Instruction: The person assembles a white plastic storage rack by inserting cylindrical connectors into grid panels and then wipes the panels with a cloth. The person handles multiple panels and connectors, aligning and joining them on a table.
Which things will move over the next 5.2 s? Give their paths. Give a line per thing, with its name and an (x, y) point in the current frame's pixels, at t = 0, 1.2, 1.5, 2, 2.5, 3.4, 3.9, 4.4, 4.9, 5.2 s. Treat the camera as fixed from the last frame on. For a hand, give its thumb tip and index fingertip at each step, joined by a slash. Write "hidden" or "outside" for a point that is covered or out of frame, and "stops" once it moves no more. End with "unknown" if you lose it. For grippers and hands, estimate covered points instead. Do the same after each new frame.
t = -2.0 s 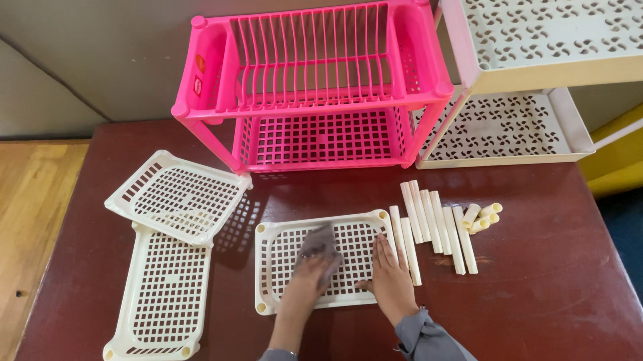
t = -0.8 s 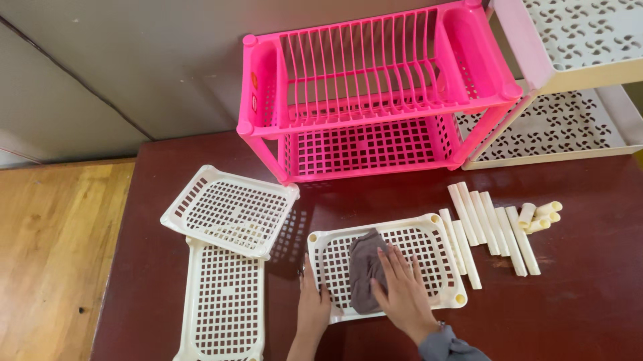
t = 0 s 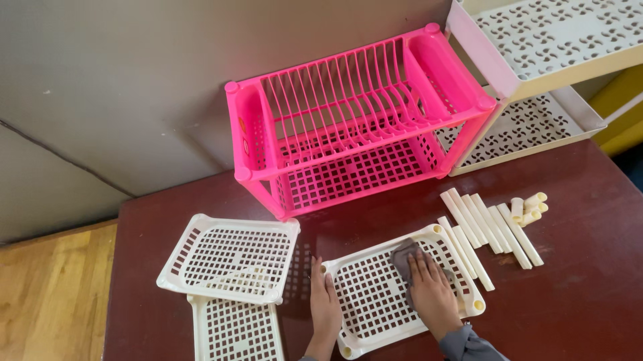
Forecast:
gray cleaning cloth: (414, 269) (357, 286) (368, 299) (383, 308) (410, 281) (416, 283) (374, 291) (375, 291) (427, 258) (366, 292)
right hand: (412, 282)/(413, 254) (354, 304)/(338, 287) (374, 321)/(353, 306) (375, 338)/(366, 335) (413, 294)/(388, 271) (418, 315)/(414, 265) (372, 315)/(368, 285) (366, 305)/(380, 286) (421, 263)/(433, 260) (349, 298)/(368, 288)

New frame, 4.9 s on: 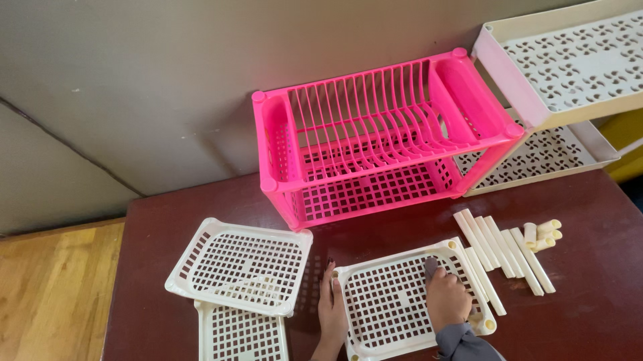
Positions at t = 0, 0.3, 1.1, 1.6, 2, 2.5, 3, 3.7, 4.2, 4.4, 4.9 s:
gray cleaning cloth: (438, 277) (375, 308) (389, 314) (422, 301) (418, 311) (390, 321) (404, 305) (403, 305) (421, 305) (428, 295) (429, 289)
left hand: (335, 281)/(334, 265) (335, 280)/(333, 264) (335, 279)/(334, 264) (337, 280)/(334, 264) (336, 280)/(334, 265) (335, 279)/(333, 263) (336, 279)/(333, 263) (340, 282)/(333, 262) (340, 290)/(333, 272) (344, 295)/(329, 277) (350, 306)/(335, 283)
right hand: (432, 282)/(444, 279) (358, 313)/(377, 304) (380, 319)/(393, 311) (410, 305)/(425, 298) (412, 323)/(422, 305) (385, 335)/(393, 315) (394, 317)/(412, 304) (393, 313)/(407, 300) (415, 317)/(421, 295) (419, 303)/(433, 290) (427, 299)/(425, 274)

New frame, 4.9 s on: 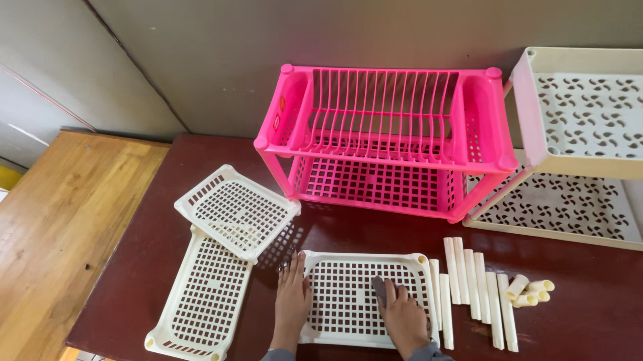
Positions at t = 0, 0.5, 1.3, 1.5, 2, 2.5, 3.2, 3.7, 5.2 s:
gray cleaning cloth: (390, 296) (410, 280) (360, 276) (401, 275) (350, 284) (380, 313) (341, 321) (375, 314) (342, 292)
right hand: (384, 304)/(392, 281) (410, 281)/(410, 268) (358, 285)/(346, 265) (392, 281)/(390, 263) (342, 290)/(339, 276) (376, 325)/(369, 298) (336, 340)/(318, 340) (373, 336)/(360, 337) (343, 304)/(326, 286)

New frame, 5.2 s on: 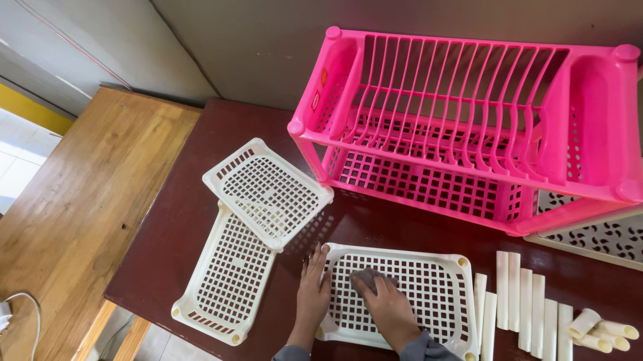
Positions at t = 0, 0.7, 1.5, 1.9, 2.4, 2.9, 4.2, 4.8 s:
gray cleaning cloth: (372, 287) (441, 300) (399, 303) (402, 296) (409, 315) (408, 305) (398, 327) (403, 323)
left hand: (329, 271)/(327, 245) (328, 274)/(327, 244) (374, 335)/(366, 267) (374, 336)/(367, 268) (373, 333)/(366, 264) (374, 333)/(366, 264) (373, 323)/(363, 262) (319, 330)/(331, 315)
right hand: (371, 299)/(355, 278) (434, 302)/(440, 291) (391, 318)/(395, 296) (395, 303)/(392, 289) (404, 331)/(402, 310) (402, 320)/(401, 300) (389, 353)/(387, 319) (397, 331)/(400, 318)

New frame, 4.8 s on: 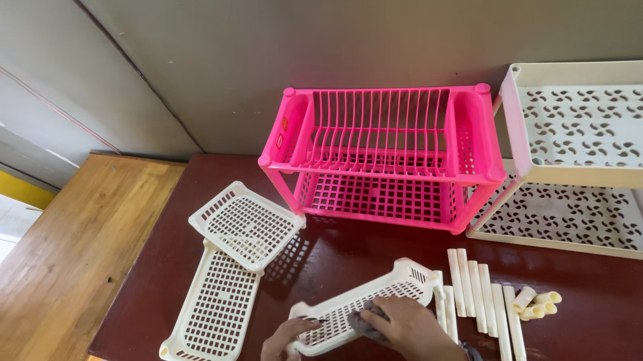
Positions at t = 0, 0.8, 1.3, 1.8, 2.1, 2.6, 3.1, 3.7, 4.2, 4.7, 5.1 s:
gray cleaning cloth: (373, 321) (391, 263) (366, 268) (359, 274) (360, 275) (390, 256) (396, 253) (412, 285) (396, 300) (344, 294) (348, 303)
white plastic grid panel: (364, 309) (352, 280) (351, 275) (351, 274) (350, 275) (352, 275) (348, 276) (349, 306) (345, 304) (349, 308) (350, 306)
left hand: (299, 338)/(311, 325) (297, 282)/(299, 294) (293, 275)/(294, 286) (295, 275)/(294, 287) (294, 276)/(293, 288) (297, 275)/(298, 286) (295, 275)/(295, 286) (286, 271)/(295, 274) (313, 272)/(311, 262) (319, 281)/(313, 257) (321, 280)/(315, 256)
right hand: (369, 329)/(370, 317) (384, 284)/(376, 258) (356, 300)/(350, 270) (348, 300)/(346, 269) (351, 304)/(347, 272) (378, 279)/(380, 249) (390, 273)/(390, 241) (408, 283)/(419, 267) (387, 312)/(400, 289) (333, 316)/(329, 291) (339, 318)/(337, 298)

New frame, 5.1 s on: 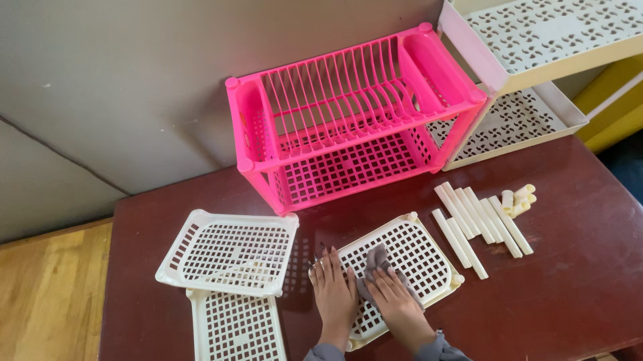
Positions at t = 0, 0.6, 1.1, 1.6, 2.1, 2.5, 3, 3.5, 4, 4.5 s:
gray cleaning cloth: (384, 277) (380, 271) (394, 256) (398, 256) (390, 262) (383, 290) (396, 285) (395, 276) (393, 272) (392, 277)
right hand: (383, 295)/(372, 277) (371, 290)/(372, 269) (381, 267)/(393, 255) (391, 274)/(393, 239) (389, 276)/(379, 257) (373, 291)/(376, 281) (381, 284)/(386, 277) (381, 274)/(386, 263) (378, 271)/(384, 263) (379, 276)/(385, 269)

